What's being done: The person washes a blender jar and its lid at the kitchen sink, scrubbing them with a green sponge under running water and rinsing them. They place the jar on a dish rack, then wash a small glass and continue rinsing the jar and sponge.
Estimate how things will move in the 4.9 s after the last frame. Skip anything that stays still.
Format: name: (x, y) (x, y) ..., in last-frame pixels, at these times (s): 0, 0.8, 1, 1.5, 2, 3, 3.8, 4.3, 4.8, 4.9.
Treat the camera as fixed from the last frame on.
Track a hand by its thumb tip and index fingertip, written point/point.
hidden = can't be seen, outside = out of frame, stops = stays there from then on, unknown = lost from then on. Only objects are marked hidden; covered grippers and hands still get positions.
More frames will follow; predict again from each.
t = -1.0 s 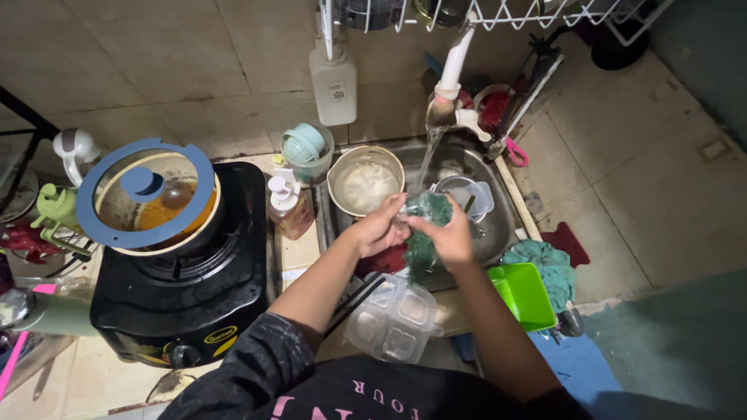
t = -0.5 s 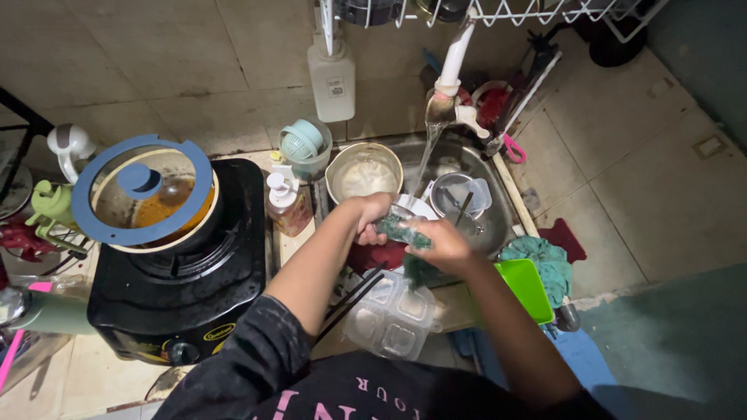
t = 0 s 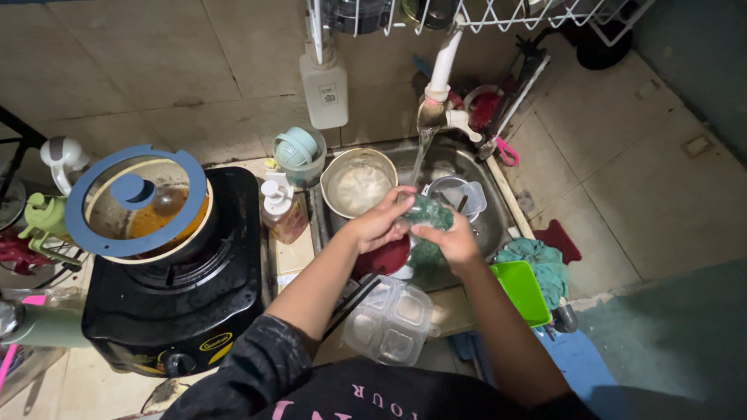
green mesh scouring sponge: (430, 218) (471, 165) (431, 196) (447, 213) (447, 227) (479, 217) (488, 210) (453, 228) (470, 242) (490, 228)
small clear glass: (409, 215) (407, 219) (410, 216) (428, 224) (441, 231) (446, 225) (455, 228) (443, 225) (460, 222) (454, 225)
left hand: (412, 199)/(417, 192) (391, 203)/(418, 223) (403, 195)/(429, 202) (423, 202)/(432, 208) (455, 238)/(442, 217) (443, 206)/(443, 199) (442, 215)/(460, 228) (429, 202)/(448, 205) (442, 201)/(448, 221) (436, 207)/(439, 223)
right hand: (415, 232)/(416, 211) (488, 140)/(497, 123) (446, 170)/(456, 154) (435, 209)/(448, 197) (456, 204)/(448, 204) (503, 210)/(485, 199) (505, 199)/(493, 199) (445, 219)/(472, 212) (507, 213)/(494, 218) (534, 204)/(508, 213)

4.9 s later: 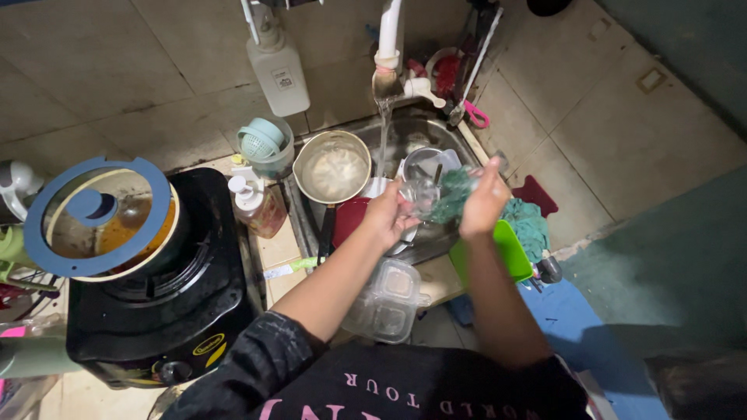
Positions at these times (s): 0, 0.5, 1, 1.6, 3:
green mesh scouring sponge: (453, 194) (419, 207) (418, 221) (498, 252) hidden
small clear glass: (420, 197) (407, 209) (412, 215) (484, 237) (381, 172)
left hand: (400, 182)/(405, 198) (399, 192)/(403, 201) (409, 194)/(411, 202) (493, 211)/(463, 205) (369, 163)/(385, 164)
right hand: (491, 164)/(468, 176) (433, 156)/(428, 174) (433, 178)/(436, 186) (521, 229)/(521, 231) (377, 161)/(378, 156)

